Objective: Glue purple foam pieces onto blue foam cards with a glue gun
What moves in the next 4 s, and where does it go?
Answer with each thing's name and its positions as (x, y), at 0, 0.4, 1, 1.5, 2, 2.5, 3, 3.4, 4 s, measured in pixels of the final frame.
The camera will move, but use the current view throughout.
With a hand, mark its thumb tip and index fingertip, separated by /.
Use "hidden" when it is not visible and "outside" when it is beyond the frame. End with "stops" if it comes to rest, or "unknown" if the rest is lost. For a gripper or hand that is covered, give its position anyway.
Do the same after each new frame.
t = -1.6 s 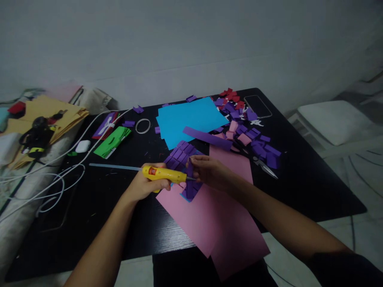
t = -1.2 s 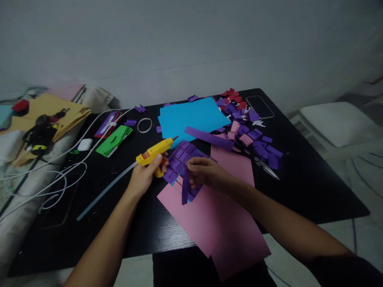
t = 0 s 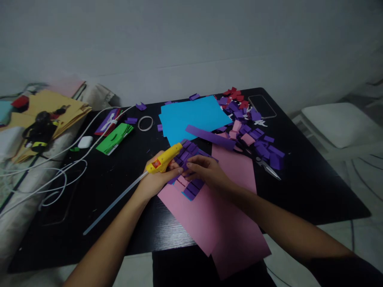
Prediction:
yellow glue gun: (164, 159) (165, 160) (157, 158) (161, 162) (161, 163) (140, 143) (142, 152) (139, 155) (139, 155)
short purple foam strip: (177, 176) (177, 177) (188, 173) (190, 177) (193, 177) (186, 158) (183, 159) (177, 164) (180, 164)
left hand: (184, 169)/(175, 164) (184, 169)/(174, 165) (168, 160)/(167, 166) (174, 165)/(168, 170) (174, 168)/(168, 172) (152, 147)/(150, 148) (137, 160)/(138, 151) (156, 152)/(161, 151) (173, 165)/(168, 173)
right hand: (186, 165)/(188, 164) (185, 165)/(188, 165) (191, 159)/(191, 160) (193, 159)/(190, 159) (193, 158)/(191, 158) (195, 156)/(197, 153) (195, 161)/(195, 159) (196, 167)/(191, 167) (200, 158)/(192, 155)

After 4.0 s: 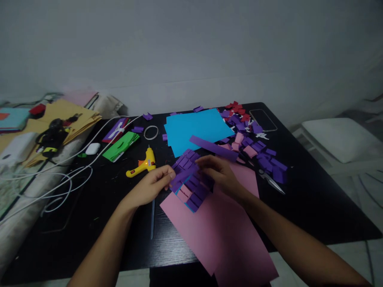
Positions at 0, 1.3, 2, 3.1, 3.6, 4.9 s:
short purple foam strip: (184, 174) (174, 158) (174, 159) (178, 158) (185, 160) (187, 162)
folded blue card with purple foam tiles: (190, 181) (195, 185) (195, 187) (197, 185) (202, 186) (204, 186)
left hand: (178, 174)/(172, 183) (170, 162)/(171, 166) (170, 164)/(173, 165) (175, 165)/(175, 169) (183, 167)/(184, 172) (184, 169)/(181, 175)
right hand: (204, 169)/(196, 165) (195, 159)/(191, 156) (199, 158)/(195, 158) (200, 191)/(197, 178) (206, 183)/(200, 170) (205, 178)/(203, 181)

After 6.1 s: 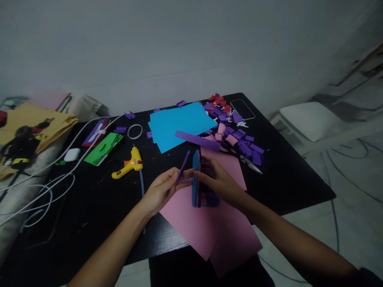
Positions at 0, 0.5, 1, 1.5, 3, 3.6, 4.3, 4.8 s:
short purple foam strip: (183, 167) (185, 167) (186, 166) (181, 162) (176, 157) (169, 154) (169, 154) (175, 157)
folded blue card with purple foam tiles: (200, 179) (206, 179) (207, 179) (200, 175) (177, 174) stops
left hand: (179, 173)/(180, 181) (180, 172)/(181, 180) (181, 171)/(182, 178) (178, 168)/(177, 176) (171, 163)/(171, 172) (166, 160)/(167, 170) (165, 160)/(166, 168) (168, 163)/(167, 172)
right hand: (193, 173)/(196, 158) (212, 174)/(207, 161) (210, 174)/(210, 154) (203, 172)/(204, 157) (187, 194)/(180, 190) (205, 168)/(203, 172) (201, 158)/(199, 158) (177, 175)/(179, 171)

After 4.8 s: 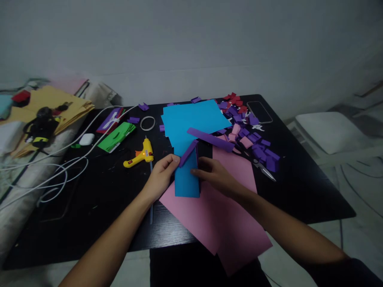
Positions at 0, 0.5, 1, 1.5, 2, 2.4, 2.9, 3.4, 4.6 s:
short purple foam strip: (188, 152) (187, 152) (192, 158) (197, 157) (194, 162) (192, 161) (192, 162) (190, 164) (193, 164)
folded blue card with purple foam tiles: (187, 170) (189, 164) (191, 162) (191, 161) (189, 169) stops
left hand: (181, 158)/(178, 167) (177, 160)/(178, 162) (188, 170)/(187, 170) (192, 175)/(198, 171) (192, 176)/(196, 154) (194, 177)/(195, 152) (193, 176)/(189, 147) (178, 161)/(175, 161) (194, 182)/(195, 154)
right hand: (189, 171)/(189, 167) (192, 167)/(203, 143) (192, 167)/(195, 155) (195, 162)/(197, 158) (192, 168)/(199, 160) (191, 172)/(196, 158) (191, 174)/(194, 158) (191, 176)/(194, 158) (192, 175)/(191, 156)

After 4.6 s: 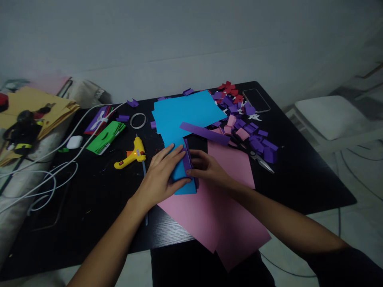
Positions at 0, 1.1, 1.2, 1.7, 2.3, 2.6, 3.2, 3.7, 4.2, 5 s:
left hand: (189, 179)/(187, 151) (190, 176)/(185, 149) (190, 176)/(185, 149) (186, 174)/(181, 146) (190, 176)/(184, 146) (188, 175)/(184, 146) (181, 168)/(176, 141) (185, 173)/(182, 145) (186, 175)/(182, 146) (138, 159)/(132, 147)
right hand: (185, 173)/(185, 153) (185, 169)/(184, 153) (185, 169)/(184, 153) (187, 167)/(186, 152) (186, 170)/(187, 153) (186, 170)/(187, 154) (186, 170)/(187, 153) (185, 172)/(186, 153) (185, 172)/(187, 153) (188, 169)/(186, 144)

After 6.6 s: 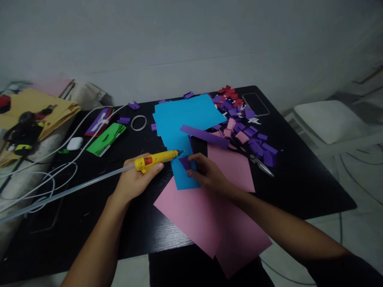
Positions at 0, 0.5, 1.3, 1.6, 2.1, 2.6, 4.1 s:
yellow glue gun: hidden (148, 152) (139, 160) stops
short purple foam strip: (186, 165) (190, 157) (181, 174) (181, 175) (180, 177) (181, 181) (184, 184)
folded blue card with purple foam tiles: (184, 165) (187, 161) (177, 178) (177, 178) (177, 179) (178, 182) (180, 185)
right hand: (186, 173)/(186, 163) (188, 167)/(193, 150) (183, 185)/(186, 162) (182, 186)/(185, 163) (181, 187)/(182, 164) (180, 187)/(179, 166) (180, 190)/(181, 173)

